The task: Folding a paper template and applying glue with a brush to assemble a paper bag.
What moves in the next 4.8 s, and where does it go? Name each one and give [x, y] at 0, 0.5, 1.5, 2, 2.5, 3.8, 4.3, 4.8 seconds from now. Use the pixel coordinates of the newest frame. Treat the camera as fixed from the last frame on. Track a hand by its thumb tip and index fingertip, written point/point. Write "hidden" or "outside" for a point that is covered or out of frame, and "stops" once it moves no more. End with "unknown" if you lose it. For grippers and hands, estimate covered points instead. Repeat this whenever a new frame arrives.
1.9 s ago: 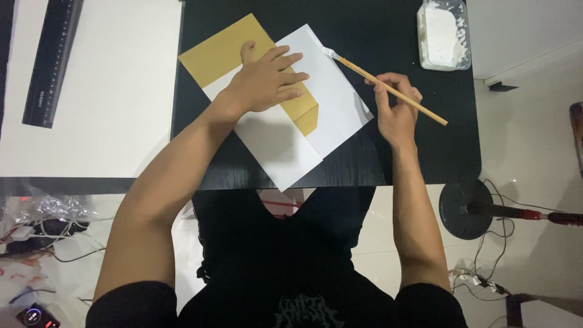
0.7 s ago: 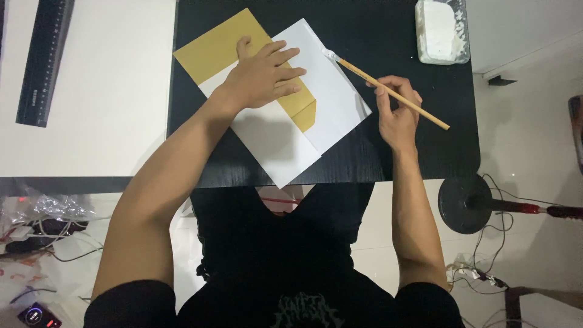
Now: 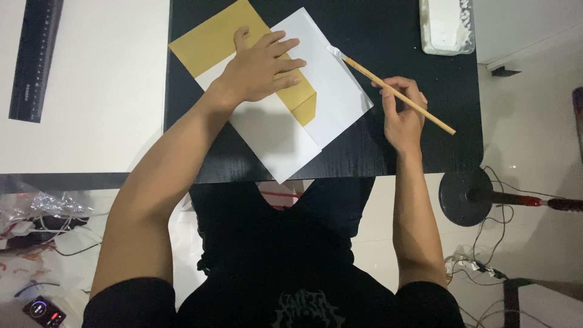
wooden-handled glue brush: [392, 90] [398, 104] [408, 126] [411, 137] [416, 142] [464, 136] [458, 105] [510, 69]
right hand: [384, 88]/[385, 81] [389, 104]/[389, 97] [402, 125]/[401, 118] [404, 136]/[405, 126] [411, 142]/[411, 131] [452, 134]/[460, 126] [438, 96]/[448, 91] [495, 57]/[494, 55]

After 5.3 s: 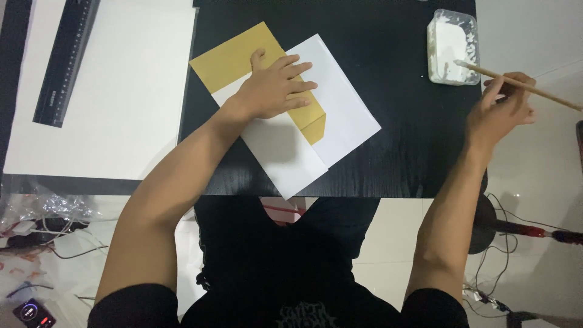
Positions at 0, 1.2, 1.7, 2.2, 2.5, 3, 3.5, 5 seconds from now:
wooden-handled glue brush: [517, 85] [503, 85] [444, 77] [406, 74] [396, 73] [376, 71] [374, 73] [383, 99]
right hand: [501, 76]/[502, 73] [487, 68]/[486, 73] [429, 65]/[436, 67] [394, 62]/[400, 64] [384, 63]/[389, 63] [363, 64]/[365, 61] [358, 64]/[360, 62] [369, 95]/[369, 89]

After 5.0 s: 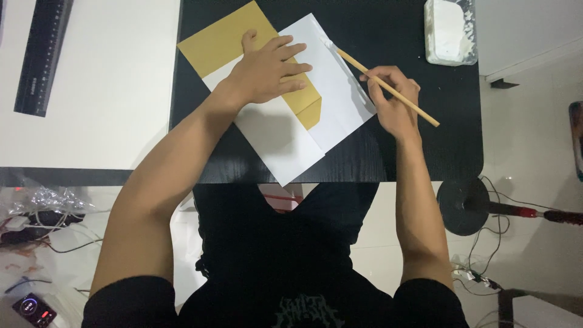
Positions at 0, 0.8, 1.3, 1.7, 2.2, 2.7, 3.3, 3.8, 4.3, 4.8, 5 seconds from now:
wooden-handled glue brush: [383, 84] [386, 89] [387, 94] [386, 99] [390, 113] [396, 121] [401, 131] [405, 136] [407, 138] [411, 142] [415, 147]
right hand: [369, 79]/[369, 73] [371, 84]/[371, 79] [377, 88]/[372, 79] [379, 95]/[377, 86] [381, 113]/[381, 101] [388, 126]/[387, 113] [396, 136]/[392, 128] [399, 140]/[400, 124] [404, 140]/[403, 129] [407, 150]/[410, 138] [410, 154]/[413, 142]

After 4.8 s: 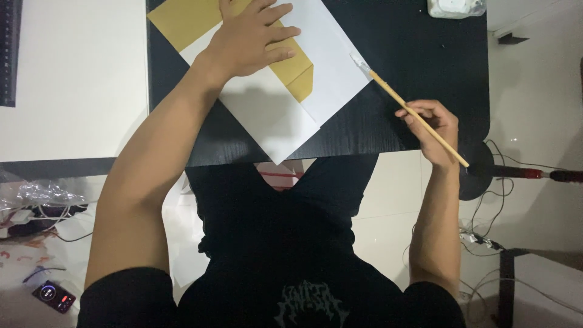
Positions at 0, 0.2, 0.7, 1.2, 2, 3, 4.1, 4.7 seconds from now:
wooden-handled glue brush: [410, 109] [415, 114] [422, 119] [475, 102] outside outside outside outside
left hand: [288, 50]/[293, 31] [288, 50]/[294, 31] [289, 49]/[294, 31] [290, 52]/[294, 31] [285, 51]/[283, 38] [287, 50]/[282, 32] [285, 53]/[278, 32] [286, 55]/[277, 35]
right hand: [406, 118]/[409, 105] [408, 122]/[412, 109] [417, 128]/[419, 116] [469, 105]/[476, 96] outside outside outside outside

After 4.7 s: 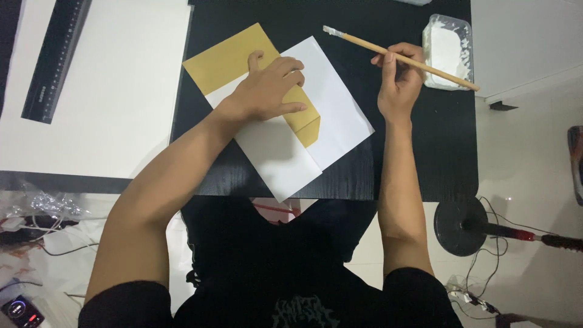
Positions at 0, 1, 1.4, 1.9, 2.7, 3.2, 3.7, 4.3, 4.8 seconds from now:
wooden-handled glue brush: [401, 58] [404, 55] [404, 58] [398, 52] [387, 61] [380, 50] [403, 55] [395, 57] [369, 17]
left hand: [303, 105]/[297, 88] [303, 106]/[298, 88] [301, 105]/[297, 88] [303, 104]/[297, 85] [303, 101]/[308, 76] stops
right hand: [388, 53]/[391, 48] [388, 49]/[389, 44] [387, 52]/[388, 46] [381, 45]/[382, 43] [368, 56]/[364, 51] [362, 47]/[359, 41] [383, 49]/[376, 48] [375, 54]/[370, 51] [373, 12]/[375, 13]

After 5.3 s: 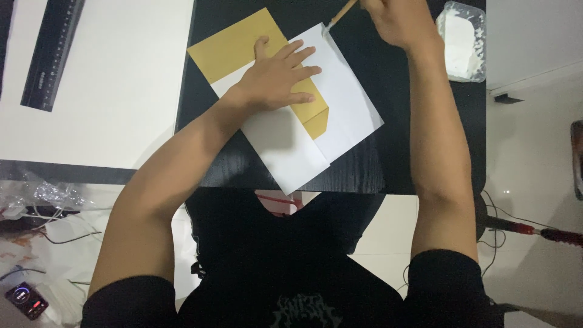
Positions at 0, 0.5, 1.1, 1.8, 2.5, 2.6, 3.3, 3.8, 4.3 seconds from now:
wooden-handled glue brush: [353, 3] [400, 25] [402, 29] [392, 35] [410, 32] [405, 31] [400, 37] stops
right hand: outside/[367, 0] [371, 21]/[366, 19] [375, 21]/[368, 21] [368, 29]/[361, 30] [382, 27]/[374, 32] [378, 24]/[371, 26] [377, 31]/[368, 37] [375, 31]/[367, 33] [377, 29]/[370, 32]

